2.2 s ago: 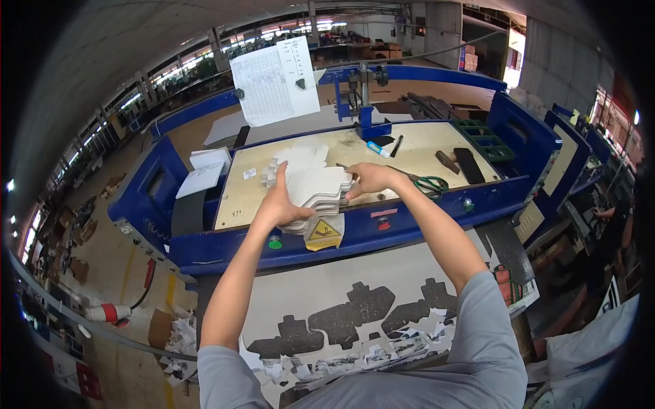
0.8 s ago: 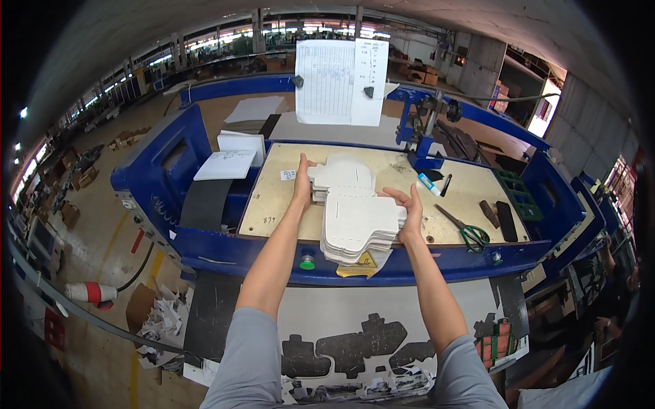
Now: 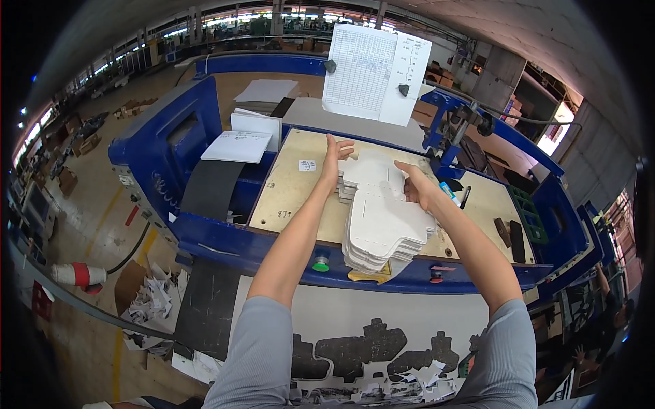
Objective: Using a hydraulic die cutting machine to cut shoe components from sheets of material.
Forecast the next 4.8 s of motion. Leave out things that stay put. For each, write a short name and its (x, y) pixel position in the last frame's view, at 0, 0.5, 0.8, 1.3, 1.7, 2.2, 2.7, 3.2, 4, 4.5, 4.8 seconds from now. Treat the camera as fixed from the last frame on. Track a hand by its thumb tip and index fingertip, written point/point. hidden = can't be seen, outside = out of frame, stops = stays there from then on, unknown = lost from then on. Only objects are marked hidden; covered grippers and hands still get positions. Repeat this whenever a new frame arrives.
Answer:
left hand: (329, 135)/(352, 143) (323, 136)/(340, 143) (326, 138)/(352, 144) (324, 144)/(336, 162) stops
right hand: (396, 160)/(392, 185) (402, 154)/(402, 180) (385, 165)/(385, 181) (445, 187)/(429, 203) (445, 210)/(424, 216) (445, 209)/(425, 217) (448, 209)/(429, 226) (449, 208)/(428, 222) stops

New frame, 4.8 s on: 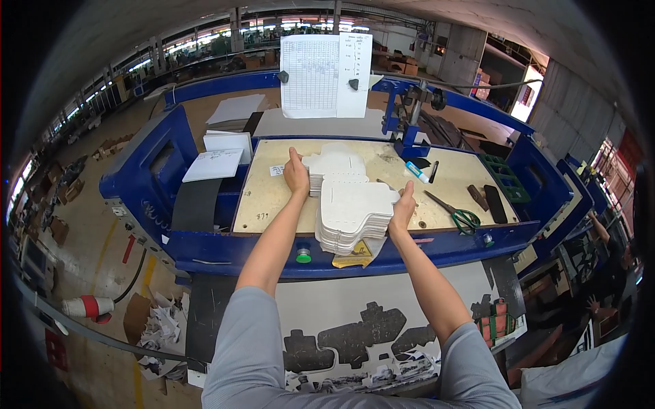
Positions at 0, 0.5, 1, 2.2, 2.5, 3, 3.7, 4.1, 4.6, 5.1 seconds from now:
left hand: (291, 150)/(305, 164) (305, 191)/(301, 173) (307, 193)/(304, 177) (307, 189)/(309, 177) (309, 186)/(311, 176) (310, 185)/(311, 173) (308, 187)/(309, 172) (305, 190)/(307, 170) (309, 183)/(311, 167) (295, 161)/(297, 157)
right hand: (411, 182)/(394, 202) (394, 229)/(394, 208) (390, 230)/(387, 207) (392, 232)/(395, 217) (389, 224)/(390, 214) (391, 222)/(392, 210) (391, 218)/(393, 206) (390, 219)/(393, 208) (389, 221)/(391, 205) (410, 186)/(403, 185)

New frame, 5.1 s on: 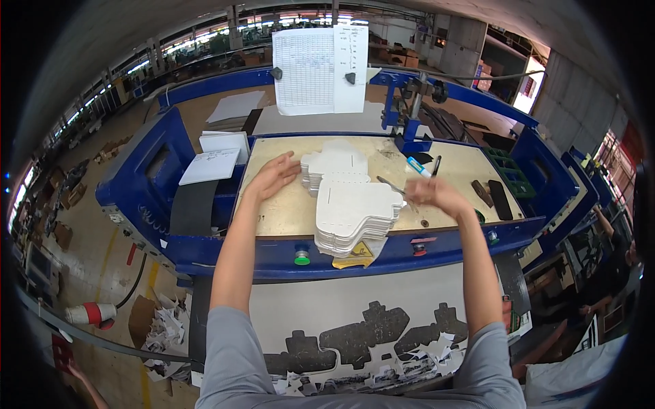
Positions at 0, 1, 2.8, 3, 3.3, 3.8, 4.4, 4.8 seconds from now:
green and red cutting die: (507, 312) (507, 312) (507, 312) (507, 312) (507, 312) (501, 320) (507, 312) (483, 318)
left hand: (292, 160)/(294, 155) (287, 143)/(308, 143) (293, 146)/(302, 159) (259, 158)/(267, 161) (290, 304)/(296, 302) (396, 333)/(387, 330) (410, 330)/(402, 335) (387, 341)/(378, 345)
right hand: (411, 183)/(404, 182) (354, 152)/(361, 171) (348, 151)/(364, 166) (389, 155)/(383, 157) (472, 348)/(470, 350) (501, 331)/(493, 308) (509, 321)/(508, 289) (472, 326)/(478, 283)

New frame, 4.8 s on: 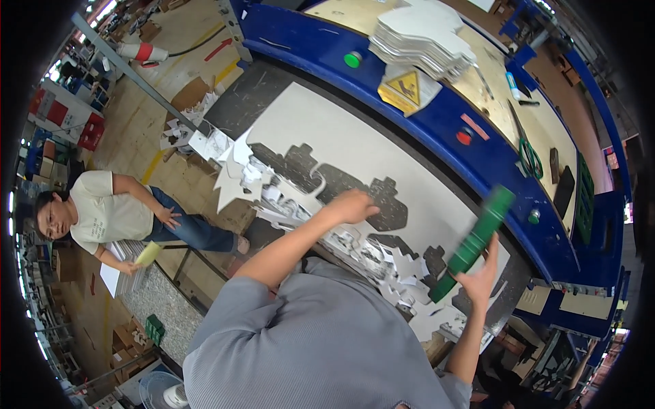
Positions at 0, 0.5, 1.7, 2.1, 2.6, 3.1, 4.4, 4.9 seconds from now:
green and red cutting die: (473, 243) (294, 117) (301, 122) (307, 115) (303, 118) (307, 123) (311, 132) (314, 93)
large white sheet with cutouts: (384, 176) (384, 176) (384, 176) (384, 176) (384, 176) (384, 176) (384, 176) (375, 162)
sliding tray with dark cutting board: (363, 199) (363, 199) (363, 199) (363, 199) (363, 199) (363, 199) (363, 199) (361, 169)
left hand: (371, 211)/(361, 209) (258, 137)/(254, 120) (276, 139)/(272, 111) (278, 151)/(273, 124) (274, 154)/(266, 128) (280, 160)/(268, 131) (273, 165)/(264, 148) (319, 201)/(312, 199)
right hand: (452, 267)/(491, 229) (309, 148)/(319, 109) (334, 172)/(353, 149) (353, 137)/(361, 139) (334, 143)/(358, 123) (339, 164)/(361, 140) (341, 170)/(361, 144) (352, 91)/(360, 105)

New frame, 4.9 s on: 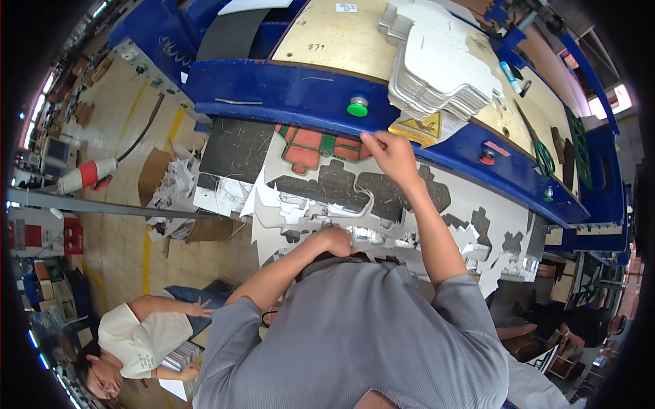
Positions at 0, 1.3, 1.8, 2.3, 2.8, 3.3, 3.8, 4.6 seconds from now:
green and red cutting die: (325, 145) (325, 145) (325, 145) (325, 145) (318, 179) (432, 225) (492, 241) (467, 219)
large white sheet with cutouts: (394, 189) (406, 181) (395, 188) (428, 240) stops
sliding tray with dark cutting board: (377, 194) (399, 162) (389, 165) (382, 234) stops
left hand: (357, 250)/(345, 247) (378, 191)/(365, 187) (374, 201)/(362, 198) (286, 195)/(279, 174) (259, 201)/(276, 151) (259, 198)/(278, 148) (382, 211)/(387, 176) (421, 218)/(432, 180)
right hand: (366, 138)/(376, 148) (394, 228)/(405, 210) (394, 232)/(405, 213) (331, 209)/(341, 200) (270, 192)/(289, 157) (453, 235)/(467, 219) (466, 237)/(487, 208) (480, 248)/(494, 224)

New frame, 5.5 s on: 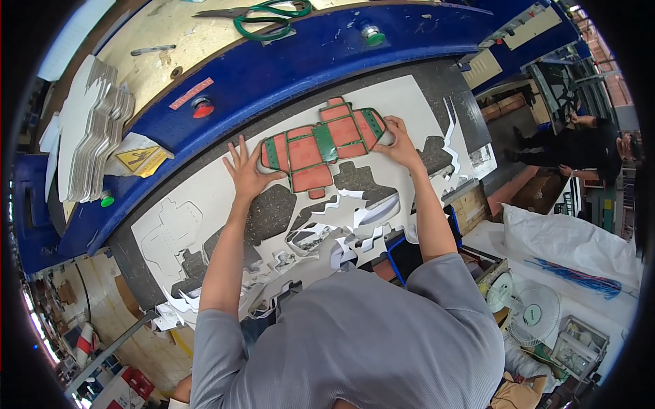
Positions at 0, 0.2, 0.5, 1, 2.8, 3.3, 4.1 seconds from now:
large white sheet with cutouts: (299, 199) (299, 199) (299, 199) (299, 199) (299, 199) (291, 200) (284, 223)
sliding tray with dark cutting board: (278, 210) (278, 210) (278, 210) (278, 210) (278, 210) (270, 196) (271, 189)
left hand: (285, 178)/(263, 143) (283, 178)/(261, 142) (283, 178)/(261, 142) (287, 179)/(263, 143) (283, 178)/(261, 144) (313, 261)/(302, 264) (294, 255)/(290, 252)
right hand: (373, 149)/(378, 122) (371, 150)/(378, 122) (371, 150)/(377, 123) (375, 152)/(379, 126) (379, 157)/(382, 127) (418, 101)/(408, 103) (371, 200)/(377, 194)

